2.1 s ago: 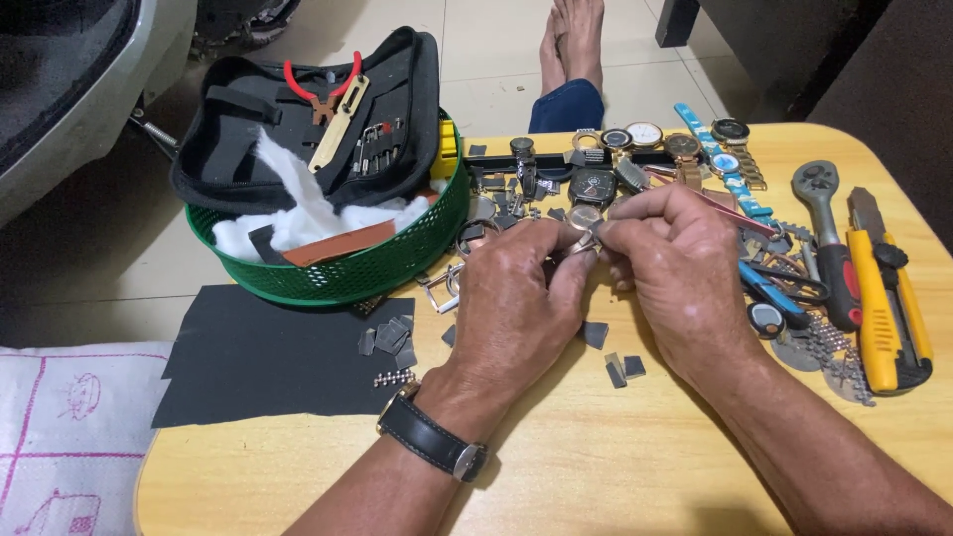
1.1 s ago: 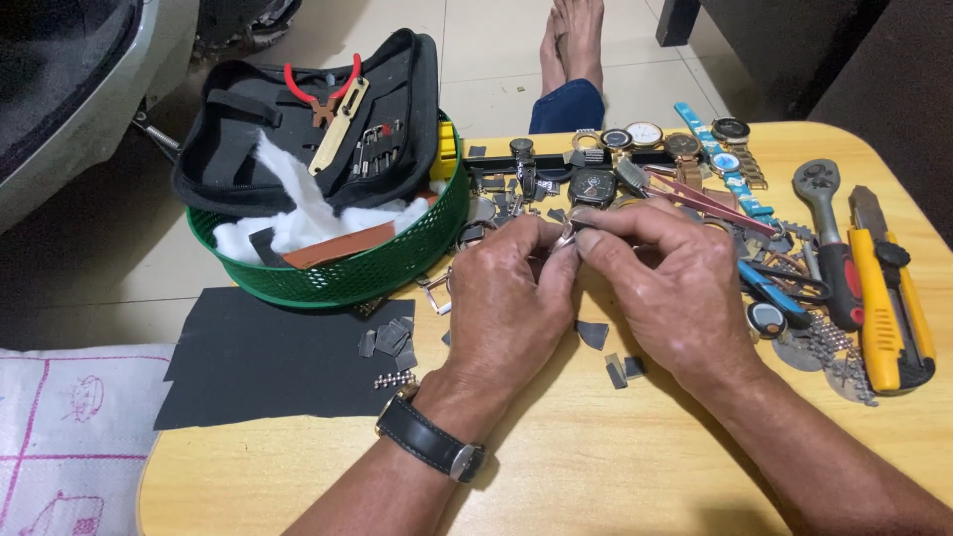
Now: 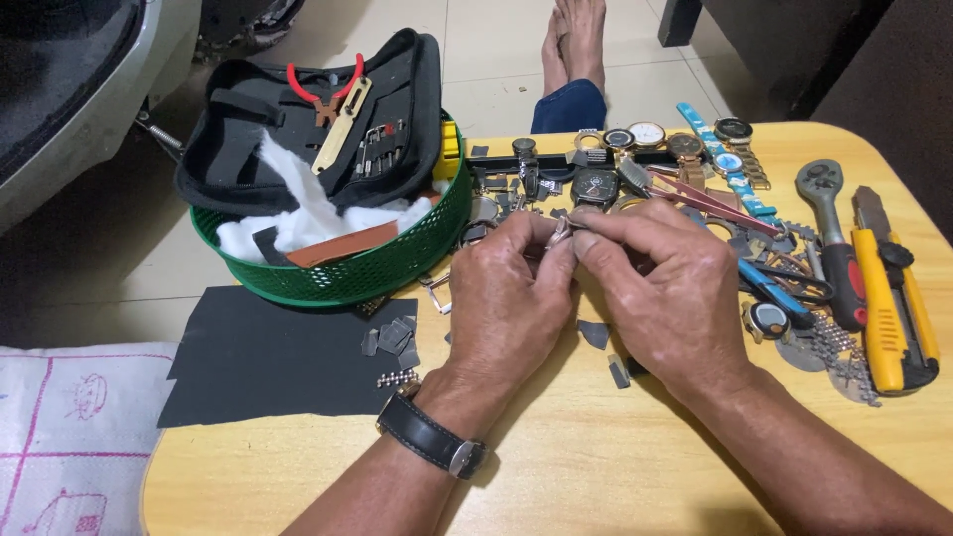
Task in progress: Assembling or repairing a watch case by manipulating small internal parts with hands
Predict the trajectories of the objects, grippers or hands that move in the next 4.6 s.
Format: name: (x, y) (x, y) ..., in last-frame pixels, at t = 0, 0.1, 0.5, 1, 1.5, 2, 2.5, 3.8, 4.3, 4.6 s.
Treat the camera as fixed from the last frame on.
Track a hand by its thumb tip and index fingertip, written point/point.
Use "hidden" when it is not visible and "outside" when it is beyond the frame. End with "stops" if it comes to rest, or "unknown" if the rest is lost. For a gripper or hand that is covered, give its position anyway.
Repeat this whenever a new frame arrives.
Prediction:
silver metal watch case: (558, 234) (559, 234) (558, 234) (560, 235) (567, 234) (575, 235) (590, 239) stops
left hand: (568, 249)/(568, 242) (572, 248)/(567, 244) (570, 249)/(568, 245) (571, 251)/(570, 243) (576, 252)/(575, 248) (571, 256)/(581, 239) (587, 264)/(592, 239) (580, 270)/(589, 247) stops
right hand: (585, 246)/(577, 220) (588, 242)/(579, 219) (586, 246)/(577, 222) (587, 245)/(577, 223) (591, 229)/(585, 236) (594, 238)/(601, 210) (615, 234)/(617, 214) (606, 244)/(612, 226) stops

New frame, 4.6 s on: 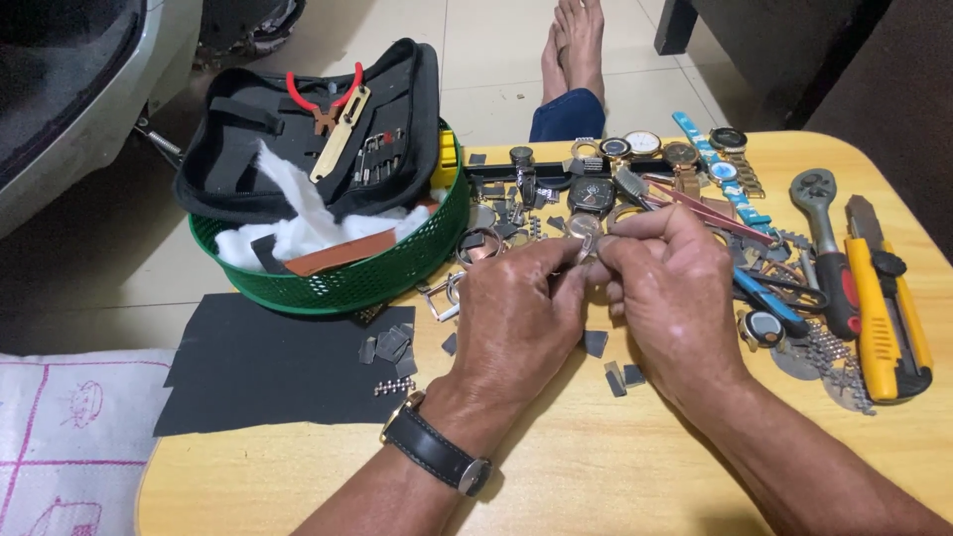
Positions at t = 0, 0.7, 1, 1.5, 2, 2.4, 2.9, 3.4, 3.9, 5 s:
left hand: (579, 273)/(588, 250) (578, 273)/(587, 249) (581, 274)/(590, 250) (579, 272)/(590, 245) (585, 271)/(594, 246) (585, 275)/(594, 252) (588, 273)/(597, 250) (583, 253)/(585, 242) (588, 266)/(588, 269) (592, 263)/(599, 257)
right hand: (605, 252)/(612, 232) (606, 250)/(611, 229) (607, 249)/(612, 231) (606, 249)/(609, 228) (611, 243)/(612, 227) (612, 247)/(607, 236) (615, 246)/(609, 234) (636, 228)/(625, 214) (611, 232)/(618, 205) (615, 230)/(606, 232)

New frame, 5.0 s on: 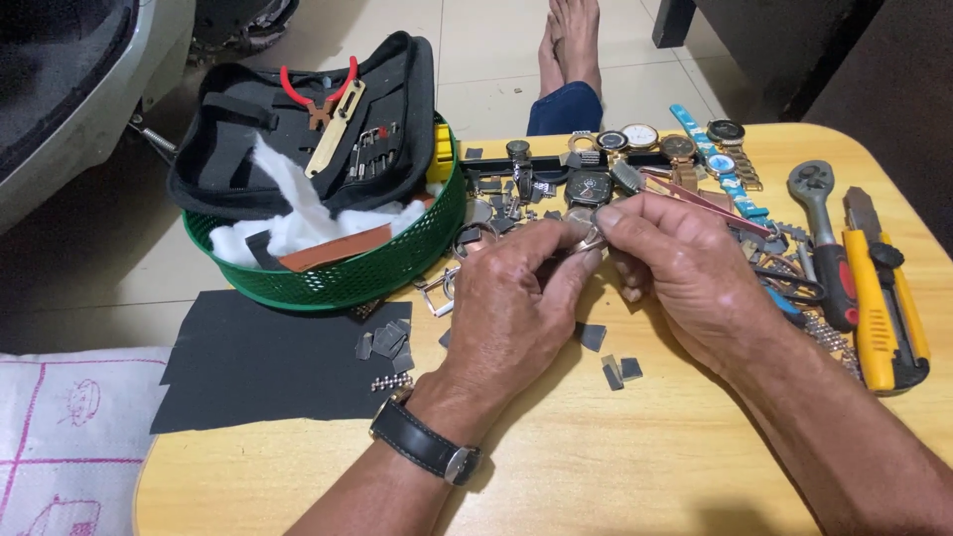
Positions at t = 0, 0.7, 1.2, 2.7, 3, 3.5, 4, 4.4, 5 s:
silver metal watch case: (590, 240) (581, 235) (595, 232) (585, 243) (579, 234) (577, 235) (564, 229) (570, 240) (575, 250)
left hand: (589, 257)/(596, 251) (584, 253)/(587, 247) (594, 254)/(597, 244) (585, 258)/(581, 262) (582, 254)/(580, 258) (588, 257)/(579, 261) (582, 238)/(574, 257) (565, 231)/(565, 237) (571, 240)/(565, 255)
right hand: (612, 224)/(603, 227) (606, 228)/(593, 235) (624, 200)/(618, 226) (610, 233)/(583, 211) (609, 232)/(580, 209) (609, 224)/(588, 212) (601, 221)/(587, 229) (594, 227)/(577, 227) (608, 213)/(592, 213)

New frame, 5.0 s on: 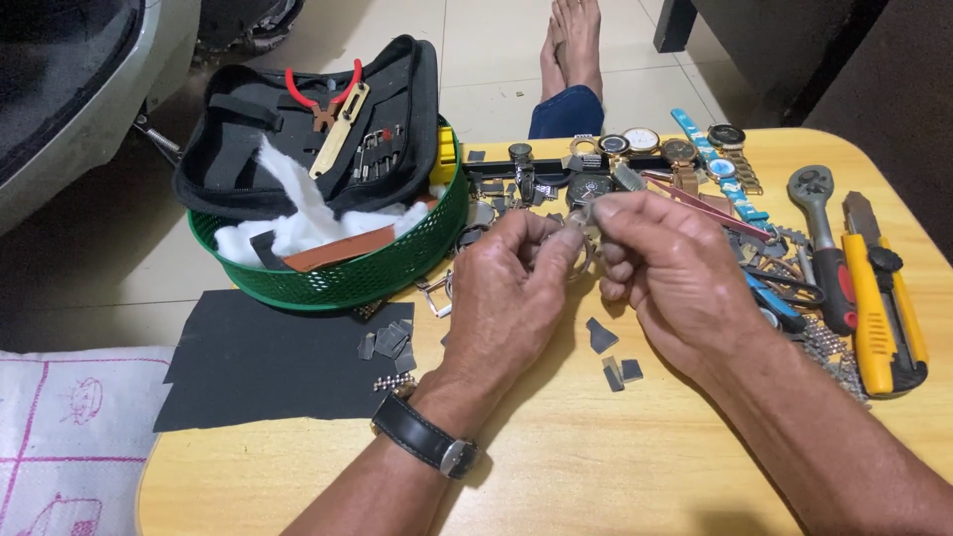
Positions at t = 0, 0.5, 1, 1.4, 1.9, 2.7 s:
silver metal watch case: (578, 250) (559, 247) (577, 230) (582, 240) (572, 248) (580, 248)
small gray sandpaper piece: (588, 213) (575, 228) (589, 217) (592, 218) (574, 228) (578, 224)
left hand: (574, 240)/(568, 255) (577, 256)/(569, 241) (580, 241)/(577, 256) (587, 246)/(592, 254) (586, 263)/(578, 255) (594, 264)/(588, 256)
right hand: (611, 214)/(595, 213) (591, 237)/(575, 229) (616, 221)/(588, 219) (612, 220)/(589, 229) (596, 235)/(586, 244) (598, 223)/(592, 245)

